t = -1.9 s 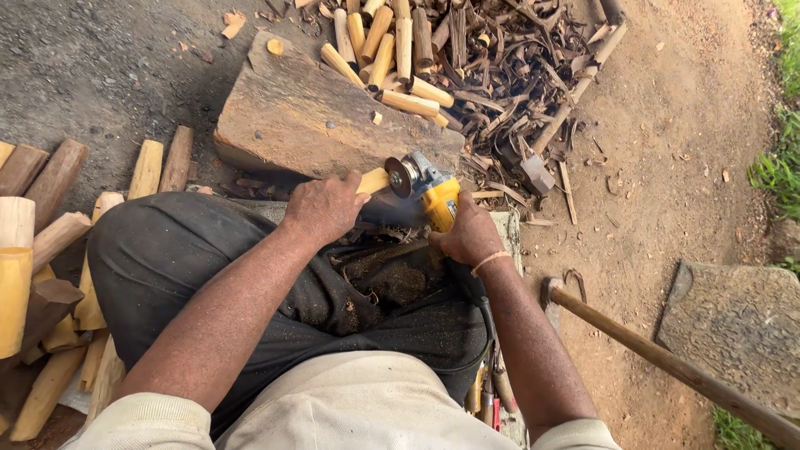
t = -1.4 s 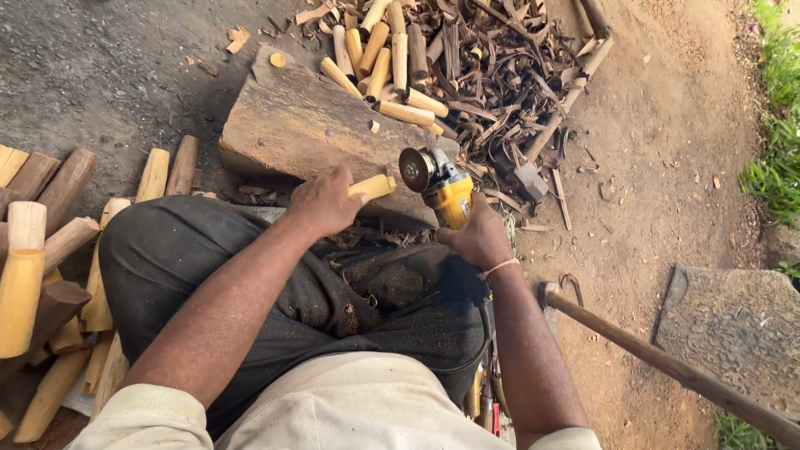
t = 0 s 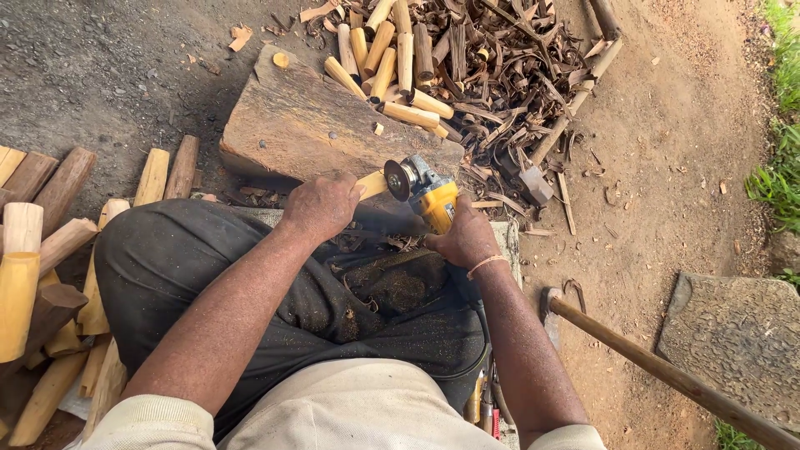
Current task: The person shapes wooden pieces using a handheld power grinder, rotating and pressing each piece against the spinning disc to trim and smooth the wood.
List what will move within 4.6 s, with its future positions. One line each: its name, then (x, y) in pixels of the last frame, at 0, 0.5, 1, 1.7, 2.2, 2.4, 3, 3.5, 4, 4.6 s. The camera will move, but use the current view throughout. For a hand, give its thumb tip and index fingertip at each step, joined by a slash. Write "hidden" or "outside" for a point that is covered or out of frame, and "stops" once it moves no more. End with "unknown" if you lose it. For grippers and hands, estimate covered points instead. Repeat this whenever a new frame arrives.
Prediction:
yellow angle grinder: (435, 202) (434, 201) (434, 200) (432, 203) (496, 225) (507, 249) (508, 256) (502, 261) (534, 236) (523, 256)
pale wooden handle piece: (366, 188) (366, 186) (367, 187) (366, 191) (373, 205) (383, 215) (427, 134) (412, 84) stops
left hand: (360, 190)/(346, 190) (359, 189)/(347, 192) (360, 190)/(346, 191) (360, 192)/(347, 191) (369, 193)/(368, 211) (380, 227)/(369, 216) (419, 148)/(412, 141) (348, 172)/(342, 134) (176, 292)/(130, 249) outside
right hand: (429, 242)/(462, 207) (429, 243)/(459, 206) (428, 241)/(459, 206) (427, 243)/(459, 207) (482, 244)/(483, 224) (501, 260)/(489, 243) (514, 269)/(484, 243) (509, 272)/(479, 249) (558, 246)/(519, 224) (530, 267)/(506, 247)

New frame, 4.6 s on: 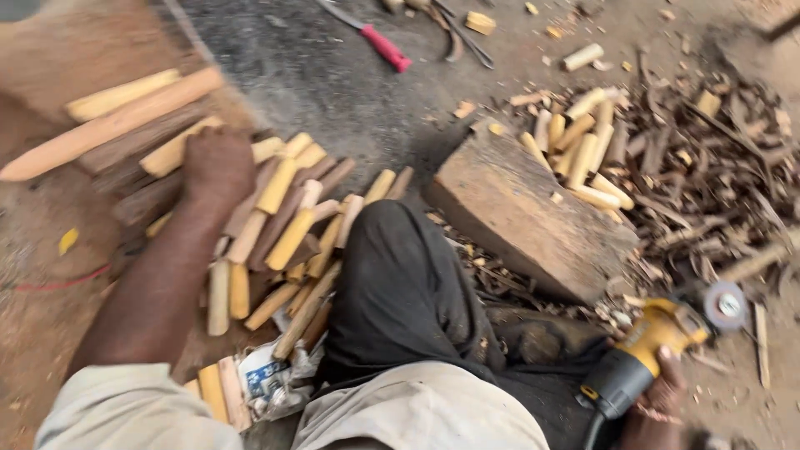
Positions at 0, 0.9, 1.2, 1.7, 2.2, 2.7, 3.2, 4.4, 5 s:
yellow angle grinder: (658, 337) (584, 255) (575, 252) (574, 252) (573, 253) (573, 252) (572, 252) (584, 265) (578, 264)
pale wooden handle piece: (250, 154) (510, 232) stops
left hand: (256, 161)/(242, 146) (485, 237)/(489, 219) (486, 237)/(490, 214) (487, 235)/(489, 215) (486, 236)/(487, 218) (487, 237)/(486, 221) (488, 237)/(488, 221) (502, 239)/(491, 228) (502, 236)/(497, 217)
right hand: (664, 348)/(638, 325) (572, 289)/(598, 269) (563, 285)/(595, 265) (560, 285)/(595, 263) (560, 285)/(594, 262) (562, 286)/(594, 263) (561, 287)/(594, 262) (570, 294)/(607, 269) (567, 295)/(599, 272)

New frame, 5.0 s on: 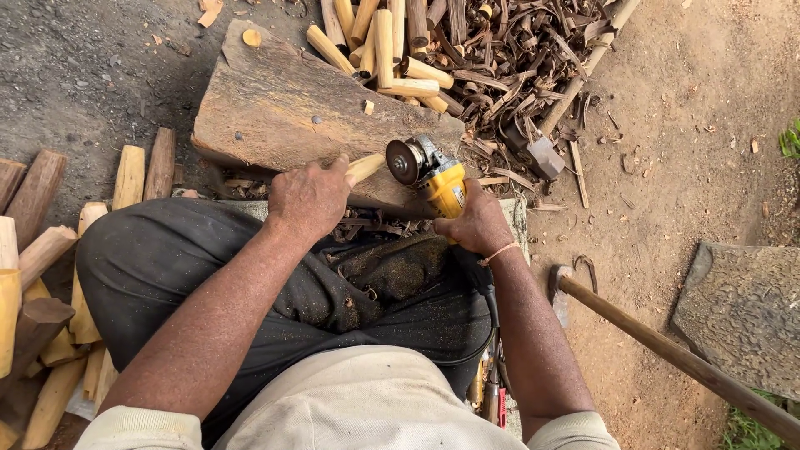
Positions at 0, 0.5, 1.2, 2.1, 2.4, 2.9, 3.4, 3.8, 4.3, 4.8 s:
yellow angle grinder: (442, 188) (433, 180) (428, 178) (426, 182) (438, 181) (436, 181) (433, 180) (433, 180) (460, 192) (498, 245)
pale wooden handle piece: (358, 171) (354, 168) (353, 172) (354, 172) (359, 176) (358, 172) (357, 172) (357, 173) (355, 172) (400, 177)
left hand: (350, 184)/(339, 158) (347, 179)/(337, 155) (349, 181)/(334, 165) (352, 184)/(336, 166) (356, 193)/(339, 158) (353, 192)/(338, 164) (353, 191)/(339, 164) (353, 191)/(336, 171) (359, 190)/(342, 174) (412, 175)/(403, 172)
right hand: (438, 227)/(465, 189) (429, 222)/(454, 186) (422, 221)/(451, 183) (422, 223)/(449, 187) (427, 216)/(458, 190) (430, 222)/(460, 185) (428, 221)/(459, 183) (428, 222)/(457, 184) (447, 224)/(463, 198) (499, 255)/(477, 232)

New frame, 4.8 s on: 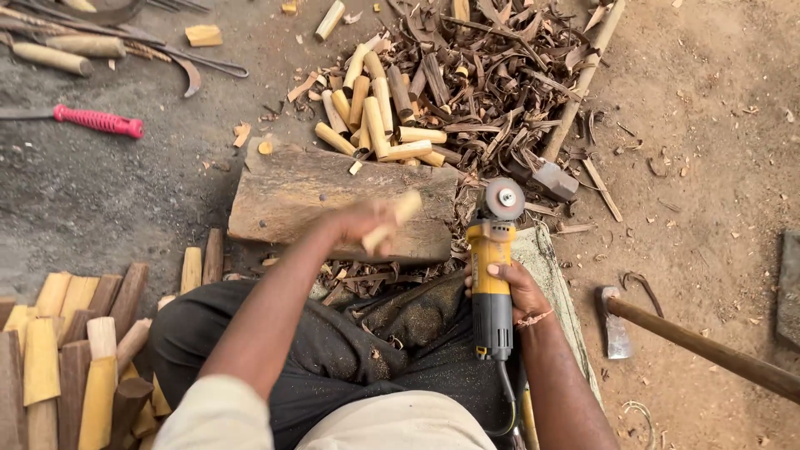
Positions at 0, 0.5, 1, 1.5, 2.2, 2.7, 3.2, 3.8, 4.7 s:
yellow angle grinder: (491, 260) (509, 260) (509, 264) (500, 255) (503, 257) (518, 253) (521, 253) (505, 270) (459, 239)
pale wooden handle piece: (391, 221) (321, 195) (304, 151) (285, 100) stops
pale wooden handle piece: (191, 271) (191, 271) (191, 271) (191, 271) (191, 271) (194, 261) (160, 224) (247, 209) (348, 238)
left hand: (398, 217)/(394, 217) (321, 190)/(326, 182) (144, 110)/(186, 47) outside/(341, 338) (420, 218)/(410, 188) (204, 230)/(178, 219) (177, 218)/(175, 202) (262, 178)/(300, 147) (352, 252)/(335, 233)
right hand: (489, 268)/(474, 253) (515, 266)/(490, 254) (513, 270)/(490, 253) (505, 262)/(482, 248) (513, 266)/(487, 250) (526, 263)/(500, 246) (527, 262)/(504, 244) (512, 279)/(488, 262) (451, 265)/(452, 234)

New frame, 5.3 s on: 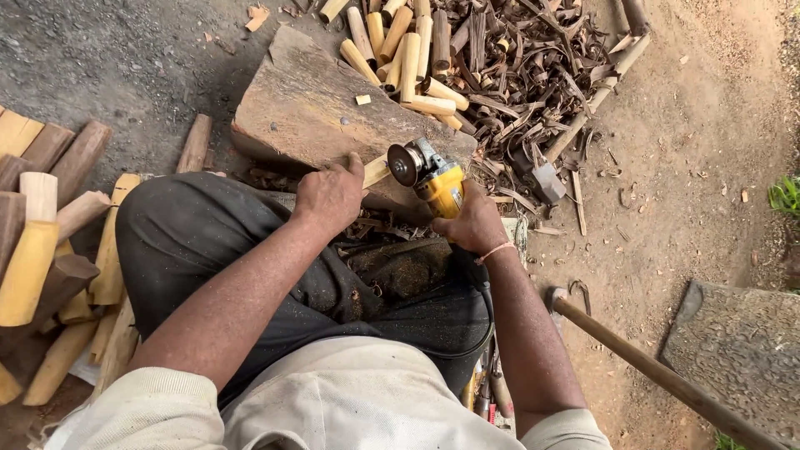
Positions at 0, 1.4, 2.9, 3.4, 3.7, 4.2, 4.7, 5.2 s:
left hand: (350, 185)/(351, 152) (347, 184)/(354, 153) (353, 187)/(352, 155) (353, 188)/(352, 155) (367, 198)/(354, 168) (372, 187)/(357, 154) stops

